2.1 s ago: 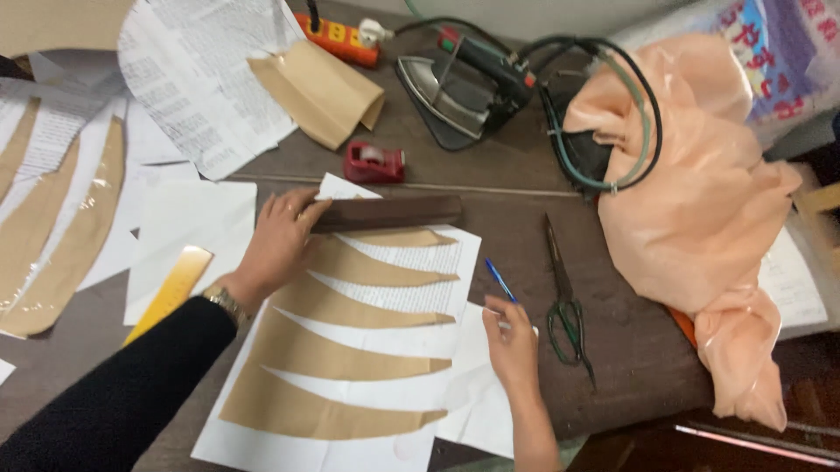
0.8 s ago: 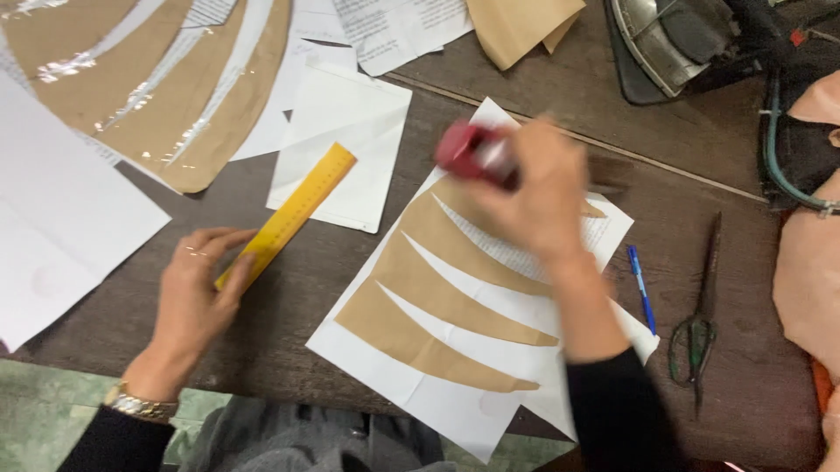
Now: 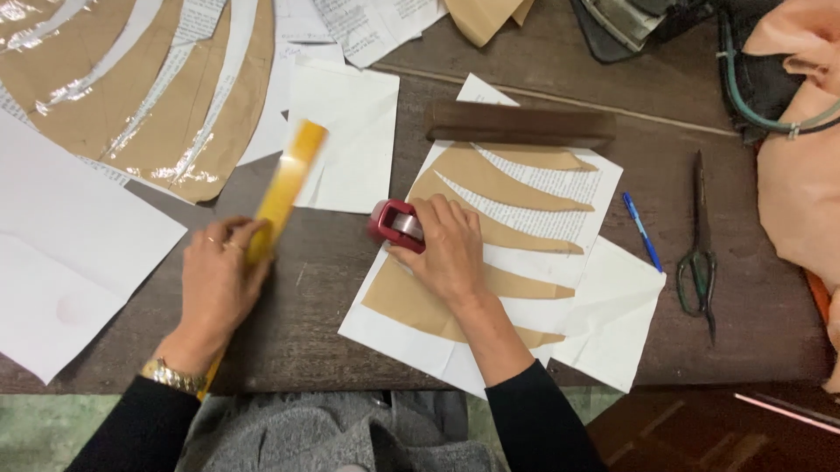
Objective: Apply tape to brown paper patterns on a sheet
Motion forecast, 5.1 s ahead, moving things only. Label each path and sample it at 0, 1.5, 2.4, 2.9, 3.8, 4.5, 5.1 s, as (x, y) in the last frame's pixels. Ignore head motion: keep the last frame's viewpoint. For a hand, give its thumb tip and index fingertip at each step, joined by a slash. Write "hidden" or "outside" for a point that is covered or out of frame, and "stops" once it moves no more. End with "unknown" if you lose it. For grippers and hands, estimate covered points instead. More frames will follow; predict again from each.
red tape dispenser: (399, 226) (328, 237) (317, 239) (301, 243) (281, 251) (293, 232) (310, 231)
long yellow ruler: (259, 246) (249, 221) stops
left hand: (269, 261)/(262, 225) (338, 261)/(331, 212) (339, 264)/(329, 215) (337, 268)/(320, 218) (334, 266)/(316, 219) (338, 256)/(321, 206) (339, 256)/(329, 211)
right hand: (393, 259)/(411, 207) (341, 233)/(354, 231) (338, 235)/(357, 232) (341, 229)/(361, 223) (338, 227)/(354, 229) (337, 223)/(345, 218) (439, 220)/(442, 219)

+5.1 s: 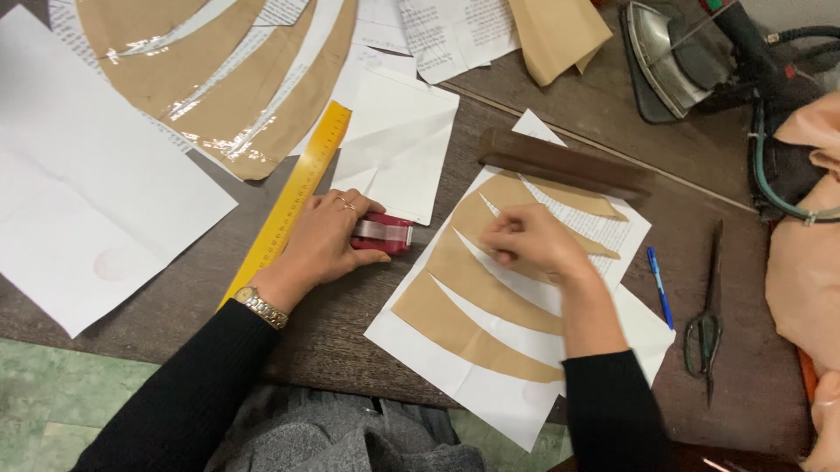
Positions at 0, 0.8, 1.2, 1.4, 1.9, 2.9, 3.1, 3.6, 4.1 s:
red tape dispenser: (378, 233) (376, 256) stops
strip of clear tape: (446, 237) (456, 240) (454, 235) (455, 235) (455, 228) (451, 367) (452, 382) (468, 391) (463, 384)
left hand: (382, 260)/(380, 214) (420, 243)/(418, 226) (415, 217)/(412, 216) (414, 223)/(414, 217) (416, 230)/(419, 216) (416, 356)/(408, 349) (420, 372)/(413, 367) (421, 383)/(420, 378) (425, 371)/(421, 370)
right hand: (485, 242)/(487, 241) (487, 252)/(484, 241) (481, 249)/(477, 240) (482, 249)/(479, 239) (481, 238)/(479, 229) (486, 389)/(485, 378) (484, 402)/(482, 395) (504, 411)/(504, 415) (499, 399)/(496, 390)

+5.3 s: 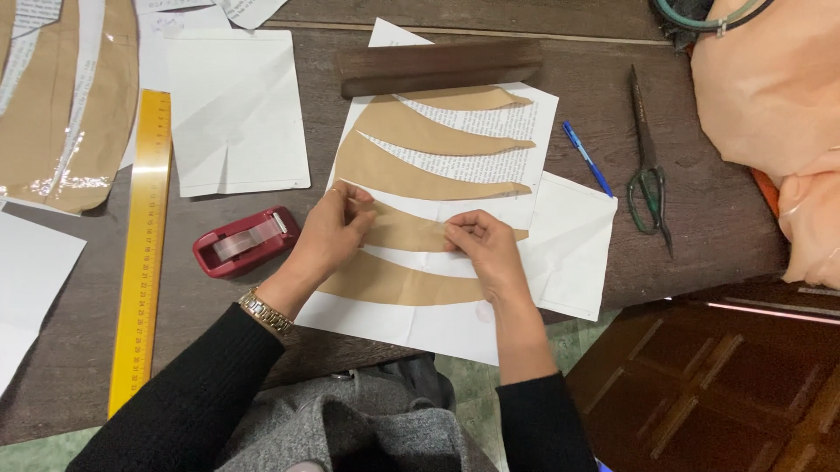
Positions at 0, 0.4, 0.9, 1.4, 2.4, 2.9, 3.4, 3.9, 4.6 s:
strip of clear tape: (409, 223) (400, 225) (412, 246) (397, 257) (360, 240) (348, 232) (378, 245) (407, 240) (387, 276)
left hand: (370, 218)/(367, 206) (359, 220)/(357, 211) (373, 239)/(370, 235) (354, 257)/(350, 262) (317, 250)/(321, 252) (288, 230)/(286, 236) (319, 244)/(324, 244) (364, 236)/(361, 231) (341, 271)/(339, 247)
right hand: (446, 228)/(448, 223) (432, 234)/(434, 229) (446, 247)/(451, 237) (436, 262)/(436, 254) unknown

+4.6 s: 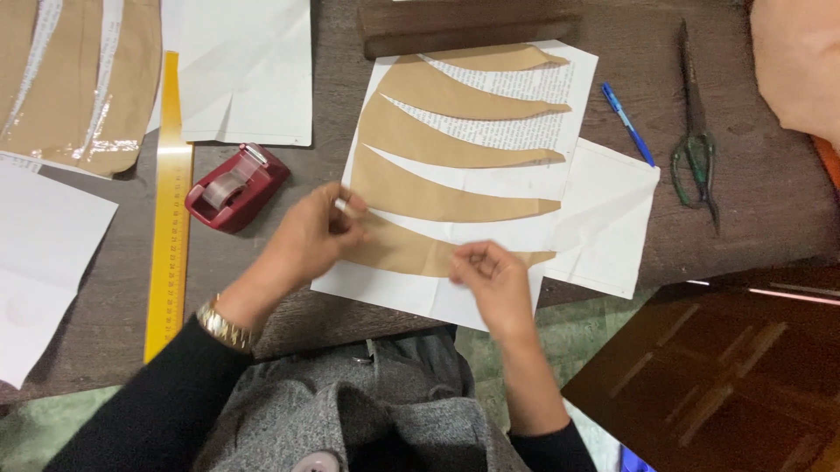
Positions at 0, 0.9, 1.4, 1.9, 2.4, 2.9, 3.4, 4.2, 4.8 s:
strip of clear tape: (409, 245) (404, 252) (424, 256) (420, 259) (421, 257) (432, 237) (445, 235) (451, 241) (448, 242)
left hand: (363, 238)/(361, 214) (356, 246)/(354, 217) (375, 248)/(379, 227) (372, 253)/(377, 230) (376, 254)/(378, 232) (389, 226)/(393, 203) (404, 218)/(410, 204) (411, 231)/(413, 218) (409, 228)/(411, 214)
right hand: (452, 264)/(456, 252) (443, 268)/(448, 252) (466, 267)/(472, 251) (461, 271)/(468, 256) (464, 271)/(468, 257) (474, 247)/(482, 237) (486, 245)/(494, 236) (492, 255)/(499, 245) (493, 252)/(500, 243)

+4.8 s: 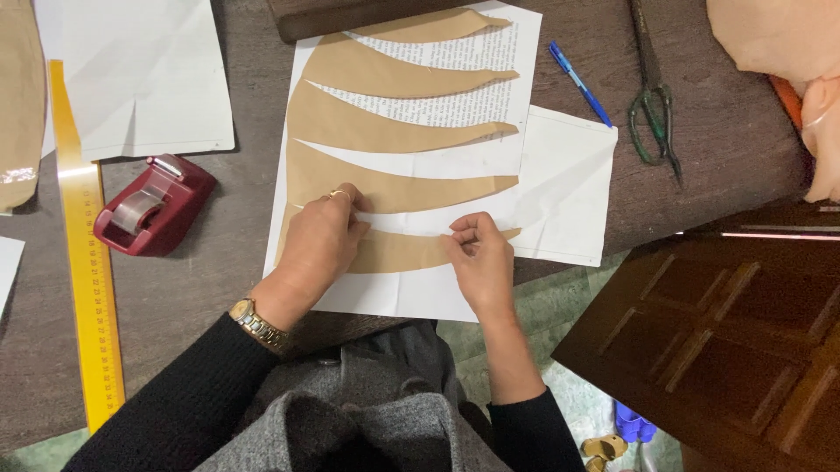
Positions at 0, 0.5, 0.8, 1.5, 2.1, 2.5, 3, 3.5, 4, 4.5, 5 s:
red tape dispenser: (155, 205) (155, 205) (155, 205) (155, 205) (155, 205) (155, 205) (155, 205) (156, 210) (154, 217) (158, 209) (179, 211)
strip of clear tape: (406, 233) (402, 232) (401, 232) (401, 234) (409, 236) (405, 237) (369, 221) stops
left hand: (357, 226)/(358, 211) (354, 226)/(353, 210) (353, 227)/(352, 212) (354, 226)/(339, 205) (340, 259)/(371, 232) (336, 263)/(363, 234) (262, 229)/(259, 187) (173, 245)/(134, 180) (171, 244)/(144, 187) (171, 239)/(149, 184) (192, 181)/(199, 193)
right hand: (450, 240)/(456, 230) (444, 239)/(452, 231) (442, 240)/(451, 232) (439, 240)/(452, 239) (445, 242)/(454, 228) (438, 271)/(444, 238) (350, 178)/(341, 172) (143, 172)/(161, 175) (156, 212)/(174, 201) (252, 153)/(272, 146) (267, 148)/(266, 149)

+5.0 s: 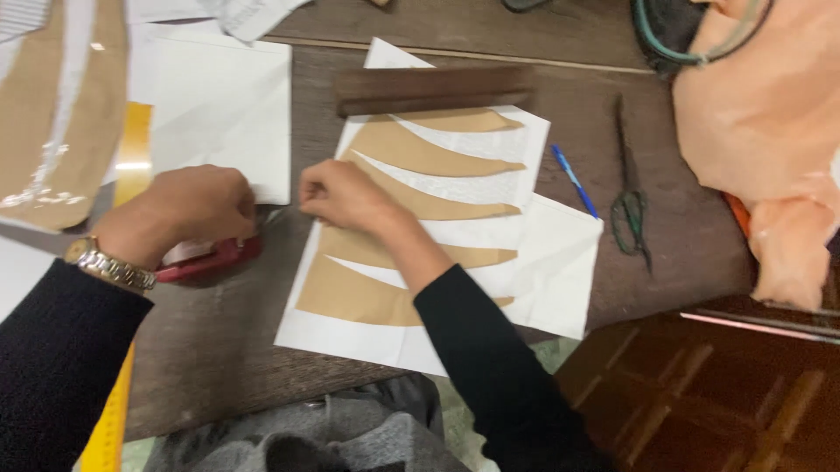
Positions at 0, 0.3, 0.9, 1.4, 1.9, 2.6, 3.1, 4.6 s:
strip of clear tape: (278, 214) (280, 208) (416, 275) (482, 290) (488, 281) (485, 259) (496, 251) (493, 255)
left hand: (239, 231)/(240, 240) (238, 213)/(244, 212) (379, 282)/(378, 273) (449, 290)/(449, 285) (462, 279)/(456, 276) (453, 264)/(450, 249) (469, 262)/(467, 251) (468, 261)/(468, 248)
right hand: (308, 209)/(308, 210) (313, 197)/(305, 208) (451, 283)/(450, 255) (510, 297)/(507, 291) (516, 286)/(512, 280) (513, 270)/(511, 269) (523, 254)/(522, 258) (514, 257)/(516, 256)

